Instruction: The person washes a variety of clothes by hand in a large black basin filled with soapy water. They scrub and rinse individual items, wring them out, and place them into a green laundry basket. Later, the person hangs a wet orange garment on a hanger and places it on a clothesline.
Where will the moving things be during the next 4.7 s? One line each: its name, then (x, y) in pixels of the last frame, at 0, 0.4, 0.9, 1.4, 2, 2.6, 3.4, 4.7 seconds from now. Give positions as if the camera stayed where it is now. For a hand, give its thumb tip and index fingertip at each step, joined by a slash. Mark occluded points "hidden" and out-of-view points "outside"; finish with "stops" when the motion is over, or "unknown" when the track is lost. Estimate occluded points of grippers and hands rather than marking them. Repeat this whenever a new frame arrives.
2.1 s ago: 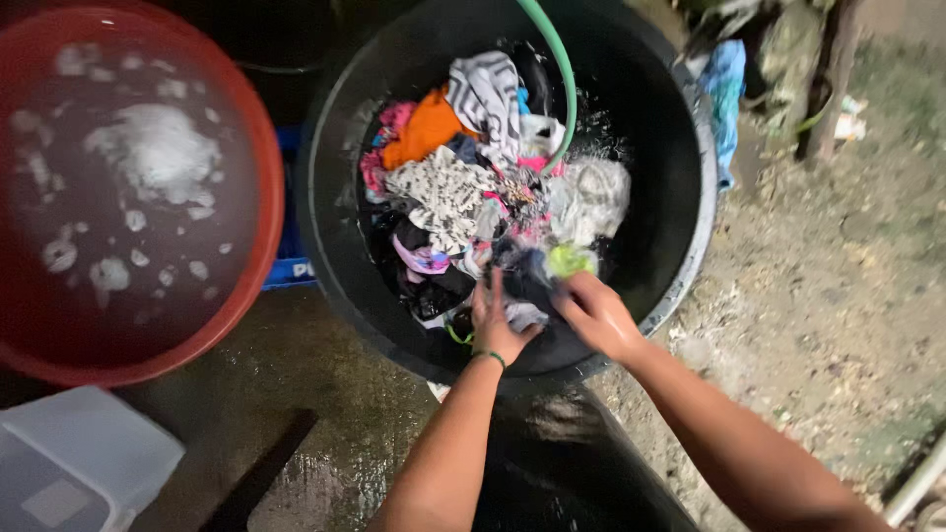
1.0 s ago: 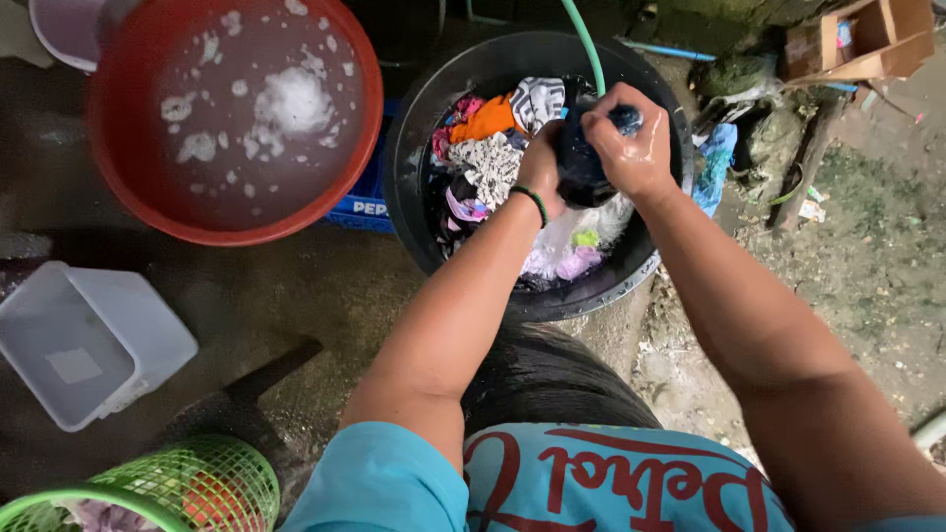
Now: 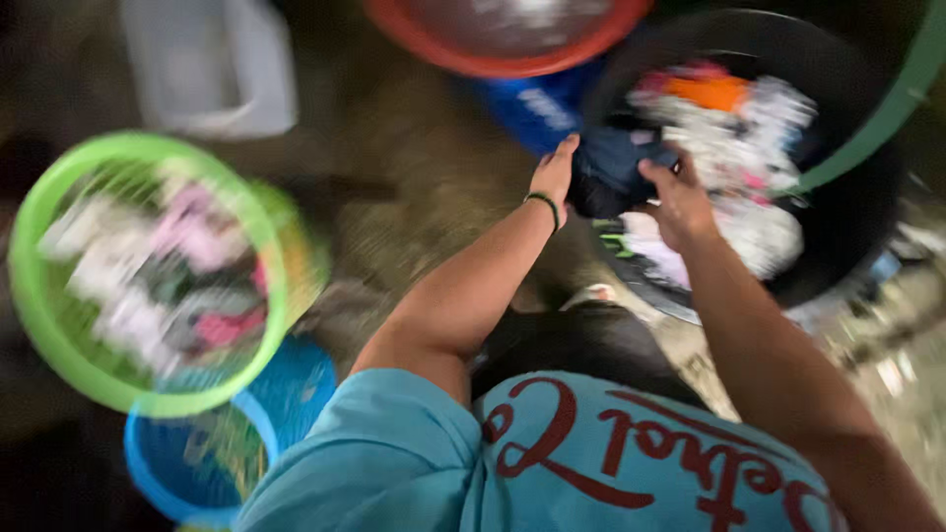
navy blue garment: (613, 170) (301, 178) (182, 254) stops
off-white garment: (761, 236) (761, 236) (761, 236) (761, 236) (761, 236) (761, 236) (697, 262) (865, 186)
small lime green cloth: (712, 253) (712, 253) (712, 253) (712, 253) (712, 253) (628, 253) (687, 222) hidden
pale lavender garment: (650, 244) (650, 244) (650, 244) (650, 244) (650, 244) (650, 244) (668, 233) hidden
left hand: (570, 136)/(563, 152) (203, 235)/(239, 216) (263, 221)/(240, 221) (582, 183)/(582, 170) (640, 228)/(638, 228) (623, 244)/(616, 242) (622, 244)/(603, 234) (925, 193)/(902, 132)
right hand: (645, 166)/(662, 141) (316, 191)/(307, 134) (296, 253)/(259, 211) (587, 200)/(606, 174) (751, 283)/(753, 263) (652, 258)/(647, 252) (695, 255)/(716, 240) outside/(908, 178)

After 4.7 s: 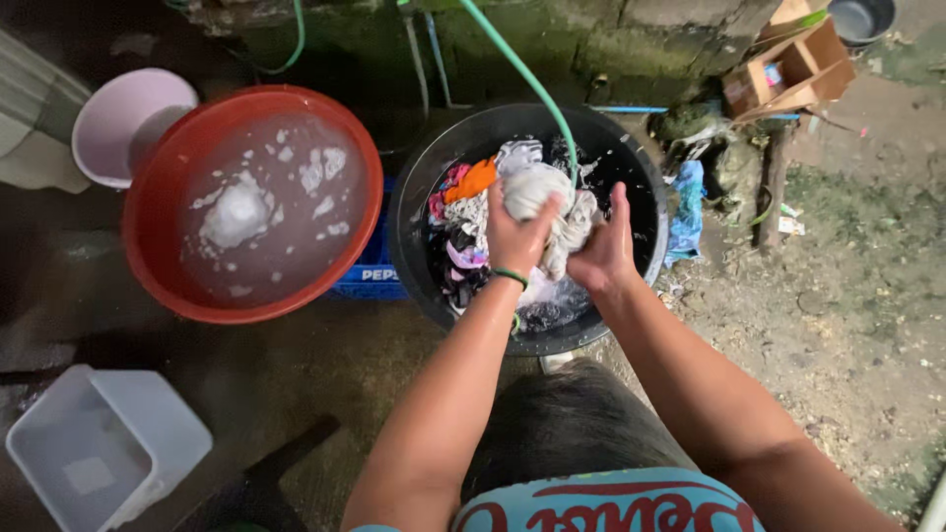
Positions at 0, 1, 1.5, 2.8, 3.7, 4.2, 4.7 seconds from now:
off-white garment: (544, 207) (426, 288) outside hidden hidden hidden hidden
small lime green cloth: hidden (436, 313) outside hidden hidden hidden hidden
pale lavender garment: hidden hidden hidden (534, 284) (530, 272) (513, 312) (575, 262)
left hand: (558, 198)/(521, 173) (386, 274)/(415, 262) outside (501, 284)/(504, 284) (514, 332)/(509, 330) (533, 285)/(543, 288) (507, 322)/(491, 316)
right hand: (620, 185)/(557, 187) (425, 245)/(418, 254) outside (566, 285)/(563, 285) (548, 258)/(536, 248) (535, 319)/(535, 308) (567, 295)/(575, 293)

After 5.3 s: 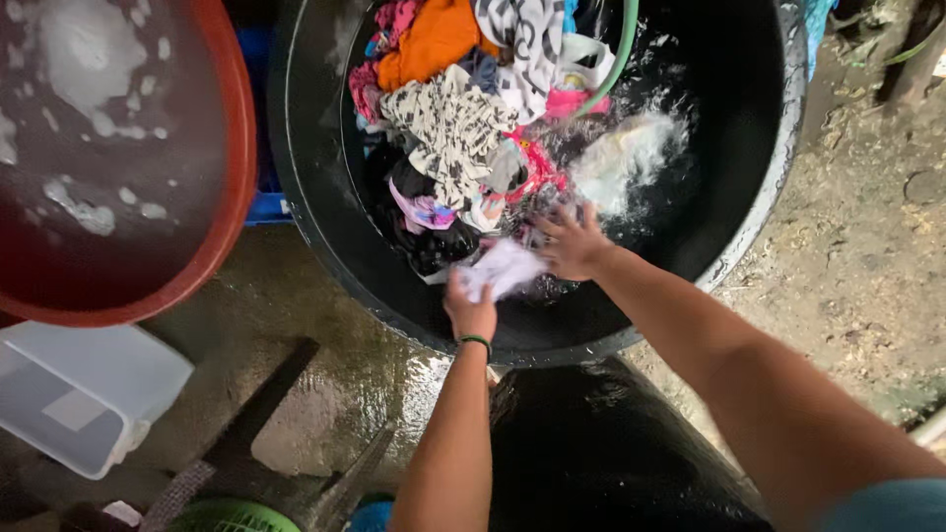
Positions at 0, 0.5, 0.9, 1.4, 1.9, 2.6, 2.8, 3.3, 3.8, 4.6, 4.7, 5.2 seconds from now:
pale lavender garment: (500, 270) (509, 319) (585, 203) (561, 366) (500, 446) outside (425, 461) (349, 481) (393, 472) outside outside outside
left hand: (486, 285)/(459, 274) (513, 268)/(534, 265) (512, 303)/(486, 279) (538, 326)/(505, 280) outside/(493, 443) outside outside/(289, 439) (259, 516)/(216, 376) (265, 427)/(342, 345) outside outside outside
right hand: (550, 270)/(534, 251) (539, 384)/(527, 363) (602, 253)/(611, 218) (600, 421)/(594, 385) (548, 369)/(512, 367) (595, 372)/(479, 389) (508, 327)/(454, 324) (467, 422)/(372, 371) (408, 443)/(420, 356) outside outside outside

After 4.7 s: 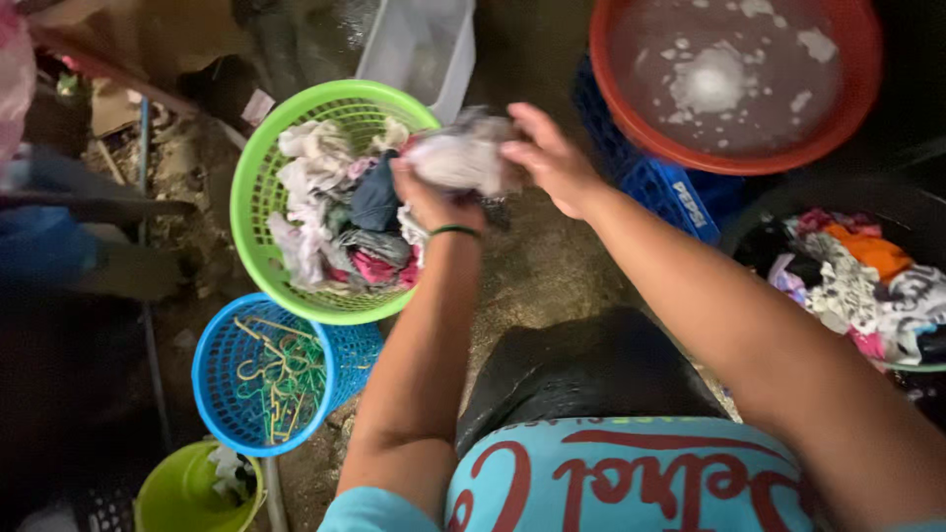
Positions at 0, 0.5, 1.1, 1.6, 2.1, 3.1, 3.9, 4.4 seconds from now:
pale lavender garment: (461, 160) (344, 179) stops
red-pink garment: (809, 342) (809, 342) (809, 342) (809, 342) (809, 342) (794, 382) (833, 424) (881, 337)
pale blue floral garment: (825, 403) (825, 403) (825, 403) (791, 398) (753, 347) (731, 330) (747, 331) (747, 331)
left hand: (399, 160)/(430, 138) (529, 149)/(505, 143) (770, 295)/(768, 304) (720, 338)/(710, 342) (724, 339)/(718, 329) (714, 344)/(721, 335) (856, 452)/(878, 429) (938, 309)/(933, 296)
right hand: (518, 148)/(522, 113) (578, 201)/(591, 159) (797, 443)/(800, 438) (768, 392)/(765, 387) (813, 363)/(818, 346) (787, 396)/(794, 391) (906, 412)/(864, 390) outside

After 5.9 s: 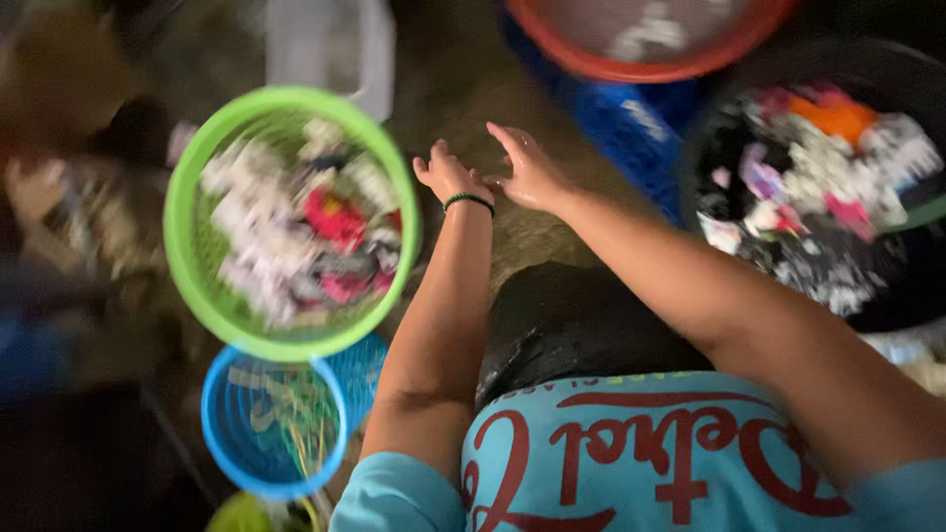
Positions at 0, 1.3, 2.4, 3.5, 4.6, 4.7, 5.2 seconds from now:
black garment with green trim: hidden (629, 287) (709, 320) (883, 263) (884, 162) (882, 148) (601, 135)
pale blue floral garment: (729, 233) (729, 233) (776, 262) hidden (779, 261) stops
left hand: (441, 145)/(422, 155) (702, 226)/(701, 228) (752, 259)/(742, 264) outside outside (940, 75)/(919, 97) (565, 102)/(592, 102)
right hand: (490, 181)/(494, 122) (721, 259)/(716, 259) (821, 278)/(817, 274) outside outside outside (637, 83)/(627, 92)

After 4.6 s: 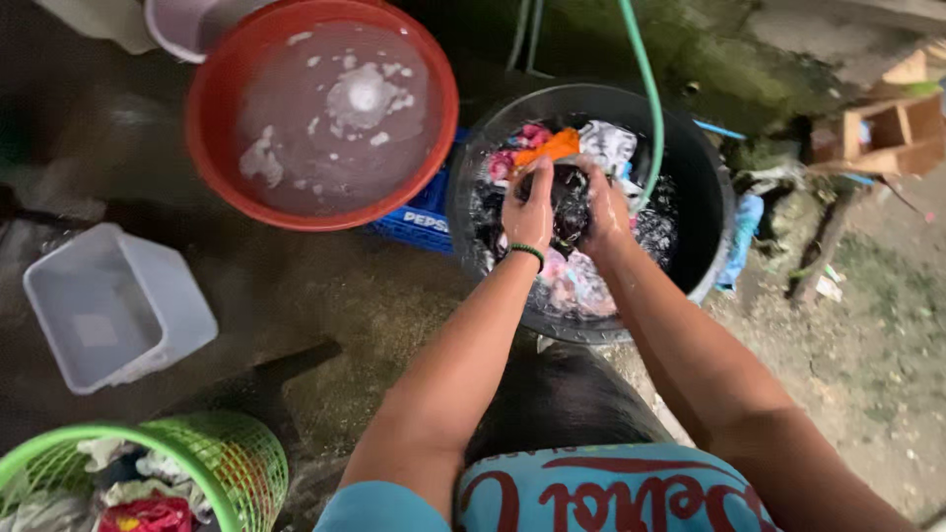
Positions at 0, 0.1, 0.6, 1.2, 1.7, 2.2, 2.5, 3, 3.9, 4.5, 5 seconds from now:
black garment with green trim: (565, 199) (556, 190) (374, 279) (114, 506) (114, 506) (114, 506) (114, 506) (114, 506) hidden hidden hidden
cream and black patterned garment: (557, 191) (557, 191) (557, 191) (557, 191) (557, 191) (557, 191) (557, 191) (557, 191) (559, 224) (612, 259) (595, 299)
left hand: (550, 164)/(547, 168) (522, 159)/(532, 167) (289, 309)/(316, 291) (182, 433)/(205, 415) (430, 260)/(441, 255) (553, 217)/(560, 221) (524, 221)/(531, 220) (526, 192)/(527, 187) (539, 286)/(538, 279) (577, 293)/(572, 286) (562, 292)/(563, 296)
right hand: (588, 165)/(576, 165) (565, 155)/(561, 152) (321, 278)/(332, 275) (183, 447)/(176, 409) (462, 267)/(471, 248) (580, 232)/(577, 221) (578, 224)/(577, 215) (561, 225)/(559, 215) (566, 271)/(557, 258) (589, 291)/(610, 293) (626, 275)/(613, 262)

